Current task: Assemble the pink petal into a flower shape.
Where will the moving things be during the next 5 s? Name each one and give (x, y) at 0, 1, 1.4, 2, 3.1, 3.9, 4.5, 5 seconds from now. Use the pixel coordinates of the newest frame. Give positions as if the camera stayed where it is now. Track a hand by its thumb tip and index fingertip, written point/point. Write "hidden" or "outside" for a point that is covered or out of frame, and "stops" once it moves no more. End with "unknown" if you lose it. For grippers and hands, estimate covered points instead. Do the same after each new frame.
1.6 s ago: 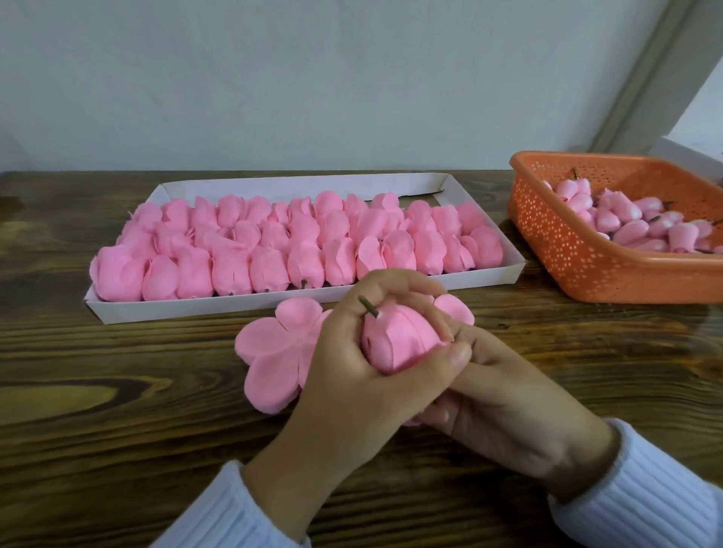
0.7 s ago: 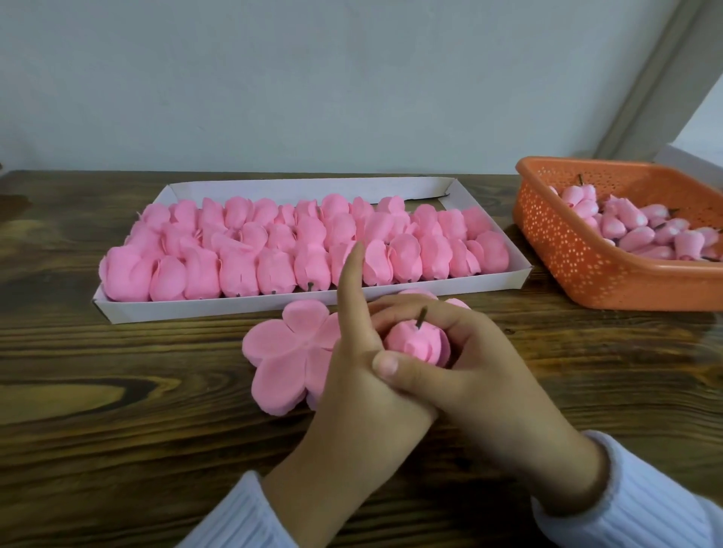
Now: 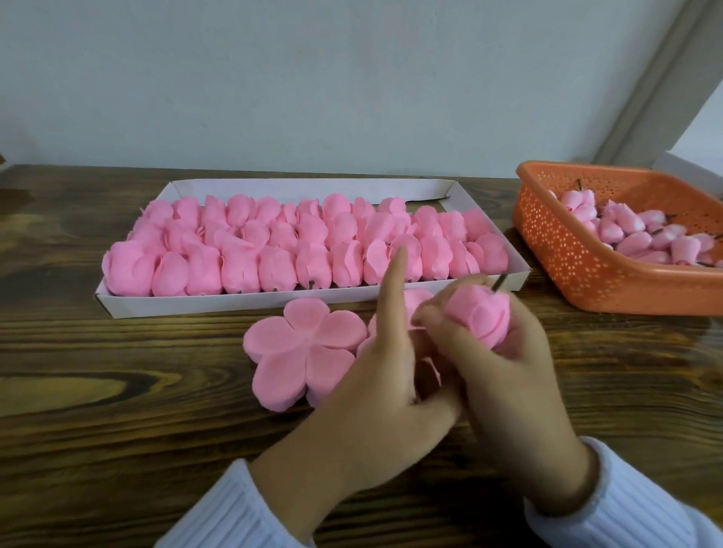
pink rose bud with stem: (477, 315) (446, 327) (459, 317) stops
left hand: (458, 389)/(418, 243) (271, 314)/(273, 306) (268, 314)/(272, 308) (270, 308)/(272, 307) (262, 316)/(260, 304) (276, 298)/(283, 291) (274, 304)/(278, 295) (277, 301)/(275, 305)
right hand: (420, 319)/(426, 314) (407, 332)/(410, 319) (418, 320)/(422, 304) stops

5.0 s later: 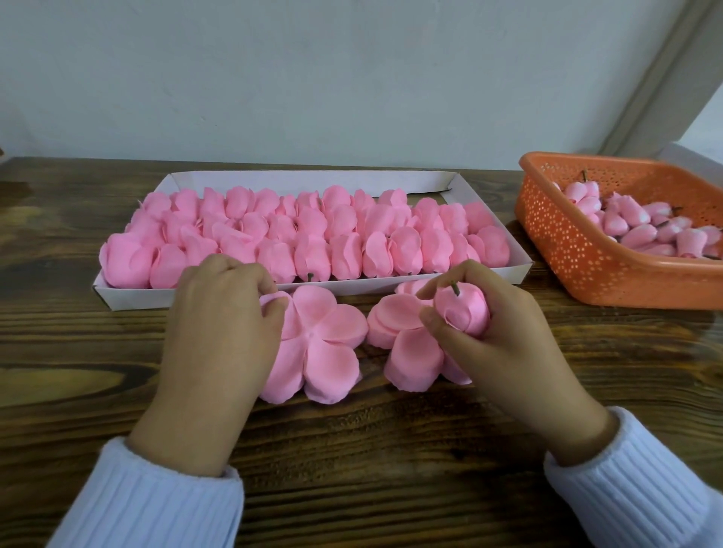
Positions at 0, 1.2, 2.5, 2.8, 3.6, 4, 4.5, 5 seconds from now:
pink rose bud with stem: (462, 308) (473, 304) (440, 348) (442, 346) hidden hidden (381, 334) (377, 324)
pink five-lobed petal sheet: (310, 337) (403, 328) (425, 312) (424, 313) (446, 342) (432, 354) hidden hidden
left hand: (275, 293)/(272, 297) (409, 321)/(408, 294) (400, 326)/(428, 283) (395, 323)/(428, 282) (431, 306)/(442, 264) (422, 290)/(456, 289) (426, 319)/(414, 312) (416, 325)/(400, 256)
right hand: (419, 309)/(424, 298) (418, 302)/(423, 289) (390, 371)/(401, 385) (397, 370)/(403, 383) unknown

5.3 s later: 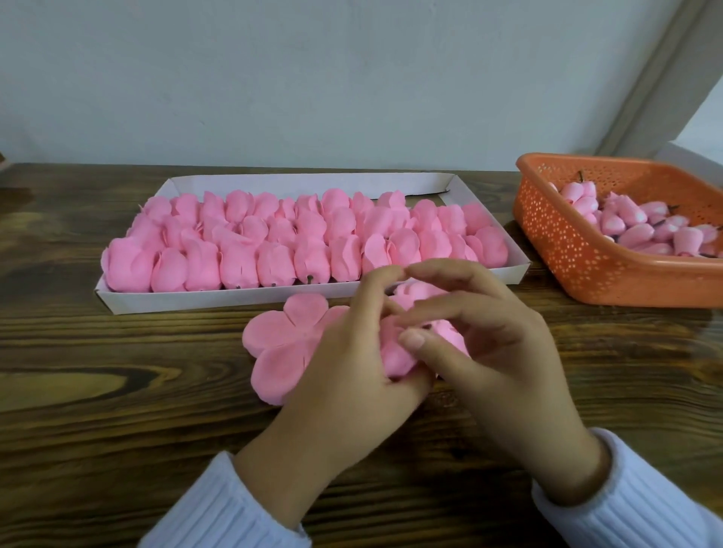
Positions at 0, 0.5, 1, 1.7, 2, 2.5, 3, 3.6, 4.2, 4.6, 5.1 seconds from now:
pink rose bud with stem: (398, 345) (390, 334) (400, 348) (407, 352) (408, 343) (412, 348) (413, 371) (383, 345) (384, 341) (347, 308) (385, 325)
left hand: (438, 361)/(429, 267) (440, 345)/(428, 275) (442, 351)/(421, 264) (442, 371)/(445, 269) (438, 372)/(447, 280) (454, 396)/(424, 246) (454, 447)/(499, 347) (457, 372)/(471, 313) (462, 373)/(441, 297) (422, 319)/(401, 300) (433, 353)/(426, 308)
right hand: (403, 330)/(393, 319) (402, 326)/(397, 316) (410, 321)/(407, 324) (418, 322)/(424, 321) (430, 307)/(433, 306) (414, 339)/(396, 314) (457, 341)/(408, 358) (411, 322)/(349, 311) (395, 326)/(353, 312) (411, 327)/(383, 305) (422, 326)/(408, 317)

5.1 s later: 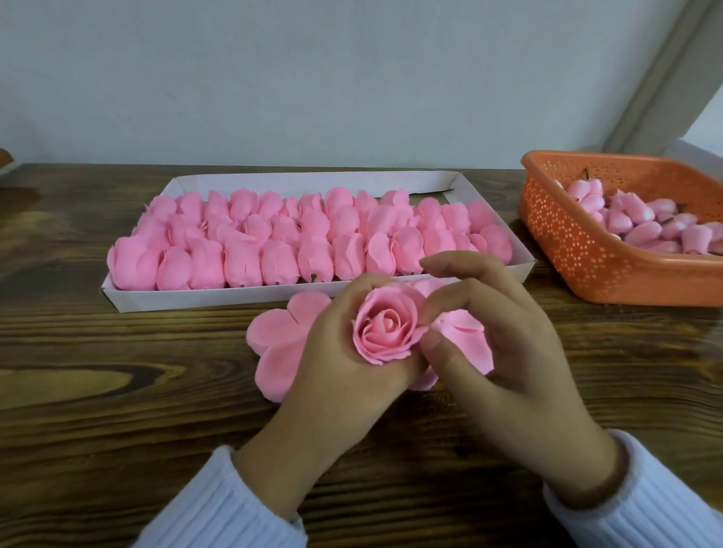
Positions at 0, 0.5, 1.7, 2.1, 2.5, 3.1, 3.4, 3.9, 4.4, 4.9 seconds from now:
pink rose bud with stem: (389, 323) (385, 319) (384, 327) (386, 332) (382, 330) (360, 316) (373, 320) (385, 324) (386, 333) (389, 338)
left hand: (436, 351)/(429, 306) (436, 344)/(411, 295) (452, 350)/(423, 315) (458, 338)/(461, 305) (453, 325)/(461, 300) (441, 321)/(425, 302) (436, 340)/(424, 317) (448, 360)/(437, 302) (442, 351)/(421, 342) (448, 353)/(446, 326)
right hand: (426, 324)/(412, 315) (428, 331)/(412, 324) (398, 340)/(357, 337) (401, 316)/(346, 319) (411, 307)/(347, 318) (442, 314)/(437, 292) (422, 323)/(398, 300) (419, 329)/(404, 300) (434, 335)/(416, 331) (417, 343)/(403, 344)

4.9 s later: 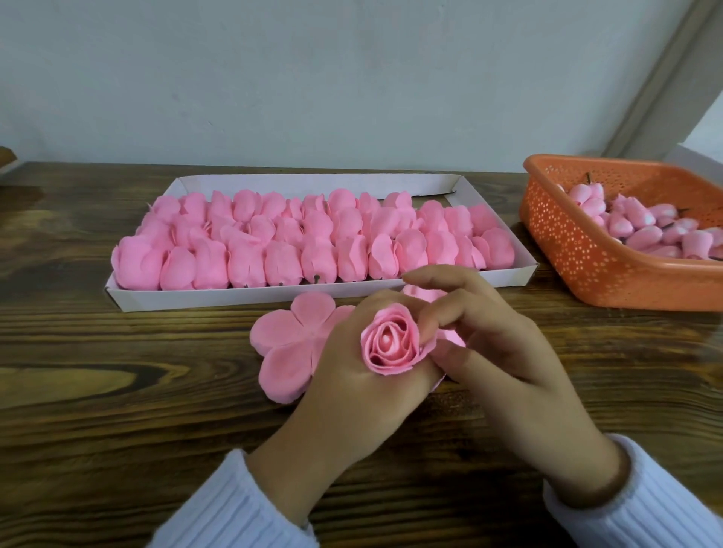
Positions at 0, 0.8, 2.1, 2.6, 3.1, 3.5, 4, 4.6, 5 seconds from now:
pink rose bud with stem: (394, 339) (356, 317) (378, 336) (378, 335) (381, 338) (381, 339) (375, 335) stops
left hand: (453, 355)/(451, 328) (432, 318)/(423, 305) (439, 320)/(464, 296) (440, 320)/(463, 306) (452, 330)/(467, 298) (447, 328)/(467, 310) (440, 324)/(458, 305) (446, 329)/(459, 311) (441, 328)/(454, 310)
right hand: (423, 345)/(409, 345) (402, 348)/(406, 377) (406, 317)/(371, 344) (392, 325)/(353, 336) (396, 335)/(352, 340) (403, 341)/(351, 340) (405, 348)/(352, 332) (399, 354)/(352, 323) (401, 358)/(357, 330)

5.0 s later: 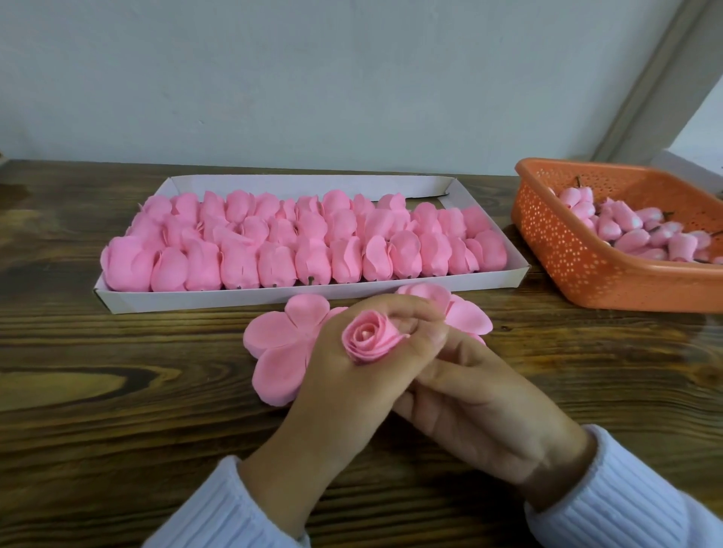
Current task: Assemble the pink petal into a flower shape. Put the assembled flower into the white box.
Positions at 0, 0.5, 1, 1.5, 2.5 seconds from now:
pink rose bud with stem: (372, 336) (368, 335) (372, 338) (420, 145) (422, 202)
left hand: (436, 329)/(449, 311) (433, 320)/(444, 298) (392, 297)/(423, 289) (300, 277)/(302, 252) (329, 292)/(343, 279)
right hand: (396, 359)/(352, 332) (388, 360)/(369, 313) (369, 375)/(372, 315) (423, 160)/(420, 131) (410, 183)/(422, 173)

